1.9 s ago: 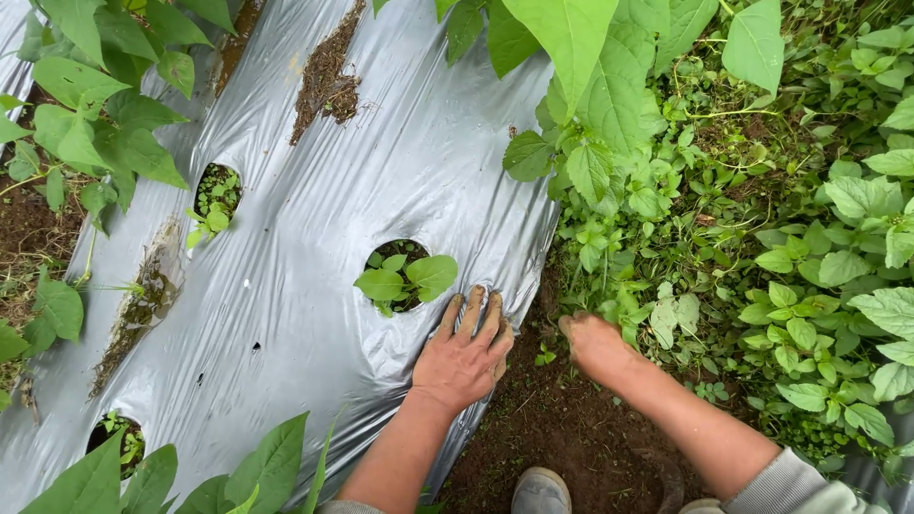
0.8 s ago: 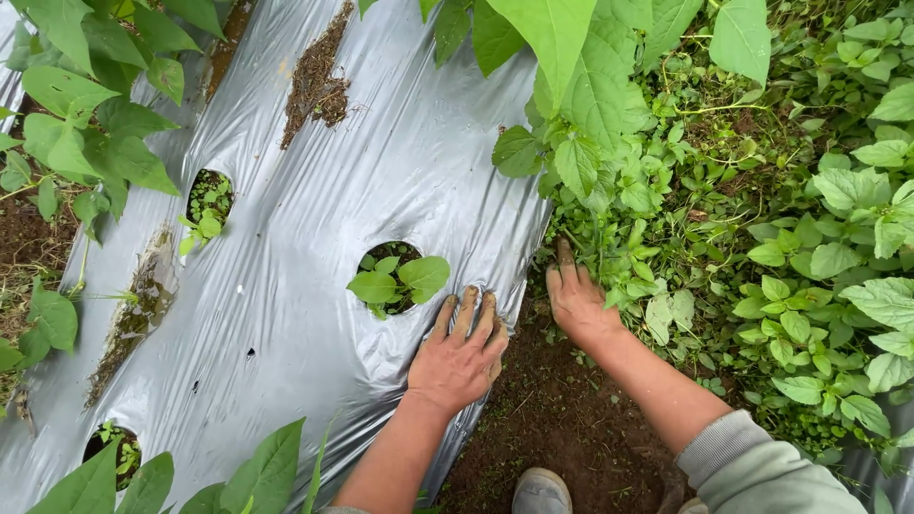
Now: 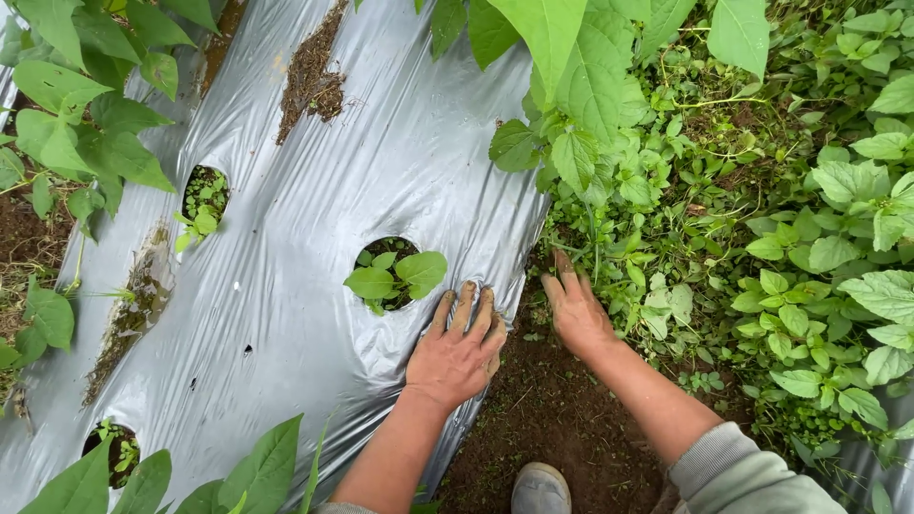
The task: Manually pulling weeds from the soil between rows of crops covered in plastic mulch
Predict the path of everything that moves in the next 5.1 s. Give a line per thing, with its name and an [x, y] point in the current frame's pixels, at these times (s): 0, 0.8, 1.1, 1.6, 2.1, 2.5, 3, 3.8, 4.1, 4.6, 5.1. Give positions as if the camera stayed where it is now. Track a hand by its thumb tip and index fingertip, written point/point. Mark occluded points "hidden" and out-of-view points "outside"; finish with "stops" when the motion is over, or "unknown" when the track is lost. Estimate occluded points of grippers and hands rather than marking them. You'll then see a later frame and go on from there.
bunch of small weeds and grass: [593, 271] [536, 292] [555, 292] [559, 358] [543, 320] [557, 388] [541, 327] [532, 362] [544, 312] [552, 395] [563, 355]
right hand: [565, 302]/[554, 281] [548, 317]/[528, 277] [566, 312]/[563, 276] [581, 364]/[559, 337] [571, 321]/[560, 272] [567, 374]/[554, 360] [565, 334]/[549, 318] [550, 371]/[538, 338] [560, 333]/[556, 295] [569, 399]/[552, 365] [572, 342]/[572, 334]

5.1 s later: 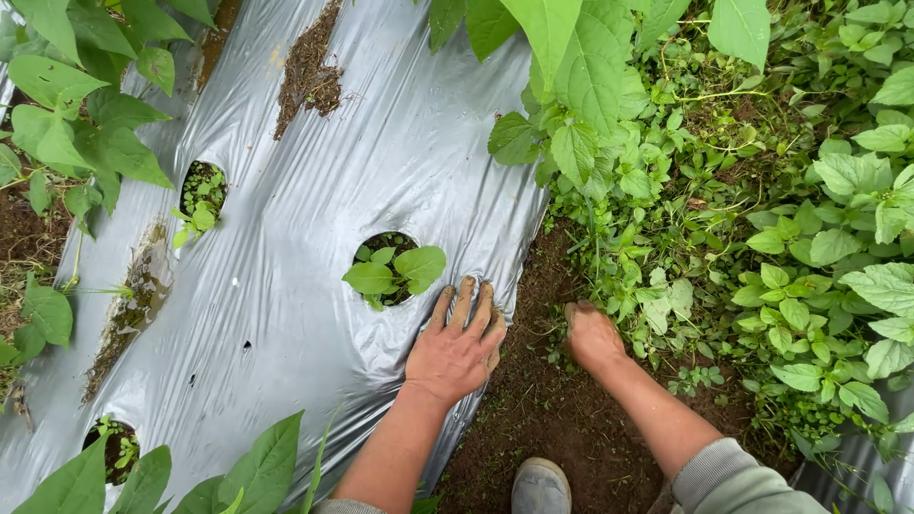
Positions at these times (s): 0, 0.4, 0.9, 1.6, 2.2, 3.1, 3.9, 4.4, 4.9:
bunch of small weeds and grass: [563, 350] [558, 368] [565, 369] [635, 288] [611, 338] [698, 419] [673, 447] [659, 464] hidden
right hand: [572, 336]/[571, 329] [571, 354]/[568, 330] [587, 371]/[587, 378] [593, 285]/[596, 272] [614, 330]/[616, 338] [762, 441]/[701, 411] unknown

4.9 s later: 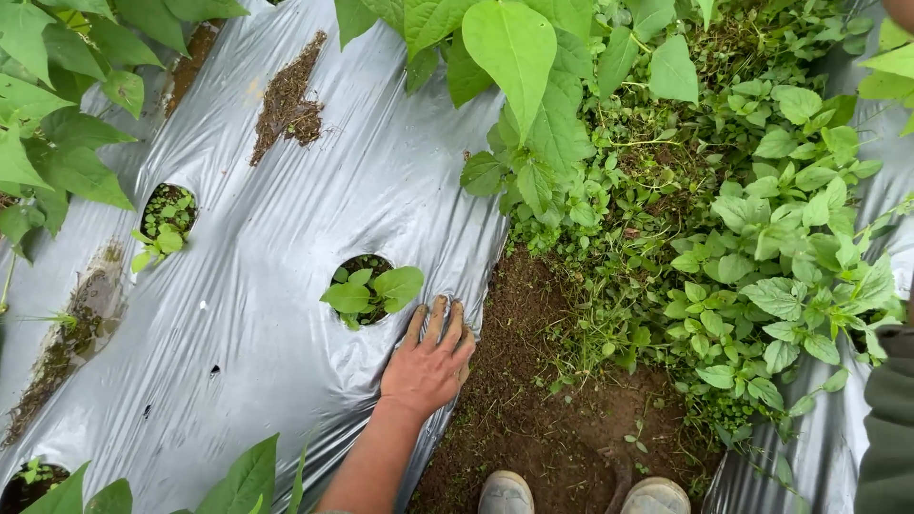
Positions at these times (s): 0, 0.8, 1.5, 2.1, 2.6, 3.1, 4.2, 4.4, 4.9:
bunch of long-stemmed leafy weeds: hidden hidden hidden hidden [802, 376] [802, 376] [802, 376] [798, 370] [831, 374]
left hand: [474, 373]/[474, 337] [464, 363]/[474, 337] [460, 366]/[476, 338] [464, 364]/[477, 337] [485, 371]/[486, 342] [645, 442]/[641, 443] [644, 385]/[641, 376] [669, 401]/[665, 392] [660, 377]/[660, 372]
right hand: outside/[844, 36] [548, 350]/[557, 354] [563, 332]/[563, 333] [558, 383]/[551, 394] [827, 269]/[832, 240] [806, 426]/[797, 401] [813, 402]/[820, 385] [808, 399]/[817, 387] [801, 396]/[815, 385]

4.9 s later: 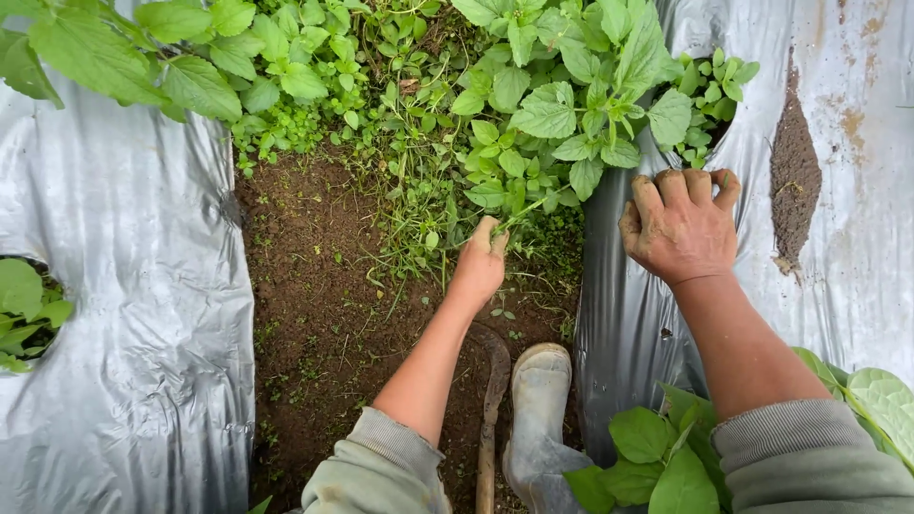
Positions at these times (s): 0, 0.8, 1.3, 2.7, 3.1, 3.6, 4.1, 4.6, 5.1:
bunch of long-stemmed leafy weeds: [514, 210] [559, 238] [577, 213] [538, 244] [584, 149] [485, 162] [482, 177] [495, 110] [473, 170]
left hand: [500, 240]/[504, 233] [535, 260]/[540, 261] [533, 254]/[571, 255] [511, 263]/[503, 264] [564, 192]/[569, 177] [547, 167]/[540, 174] [522, 223]/[522, 221] [541, 159]/[556, 141] [527, 228]/[525, 227]

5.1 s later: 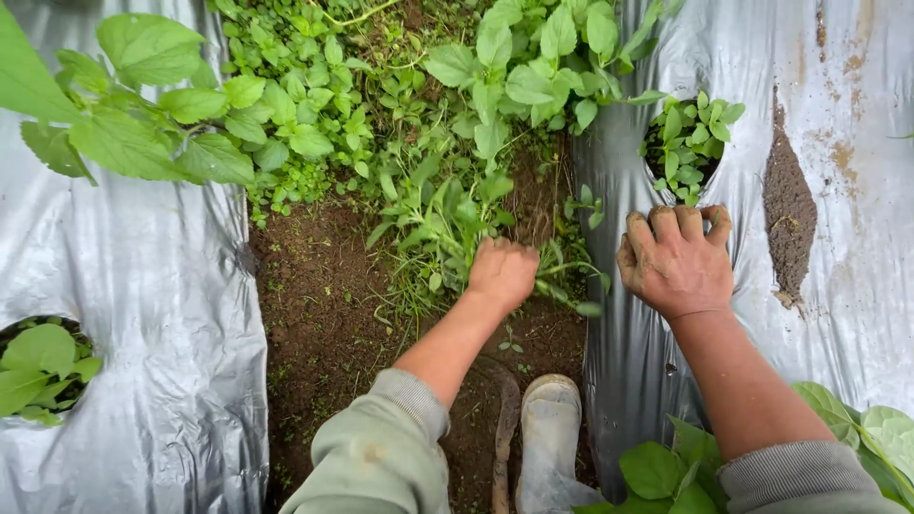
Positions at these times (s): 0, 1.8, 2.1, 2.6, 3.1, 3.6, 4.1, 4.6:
bunch of long-stemmed leafy weeds: [464, 236] [451, 205] [390, 304] [432, 303] [377, 212] [404, 372] hidden hidden
left hand: [529, 264]/[527, 262] [545, 175]/[530, 209] [430, 304]/[436, 281] [526, 309]/[510, 319] [422, 193]/[451, 192] [435, 382]/[442, 361] [548, 211]/[557, 199] [570, 277]/[571, 229]

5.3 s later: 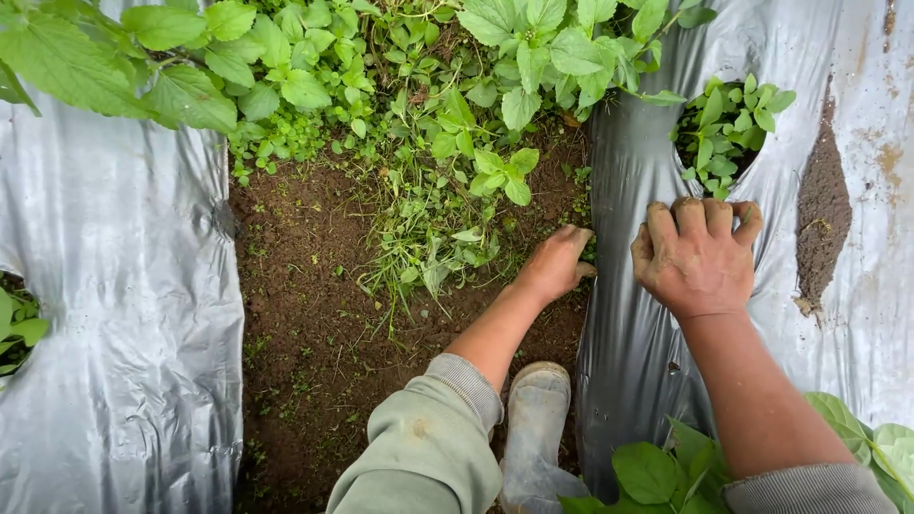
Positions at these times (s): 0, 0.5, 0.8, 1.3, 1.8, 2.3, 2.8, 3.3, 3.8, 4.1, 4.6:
left hand: [586, 276]/[590, 239] [568, 211]/[562, 200] [572, 209]/[586, 183] [570, 224]/[577, 201] [556, 286]/[573, 240] [516, 253]/[544, 238] [552, 280]/[575, 271] [518, 272]/[549, 241] [522, 253]/[543, 228] [532, 239]/[558, 227] [557, 250]/[564, 204]

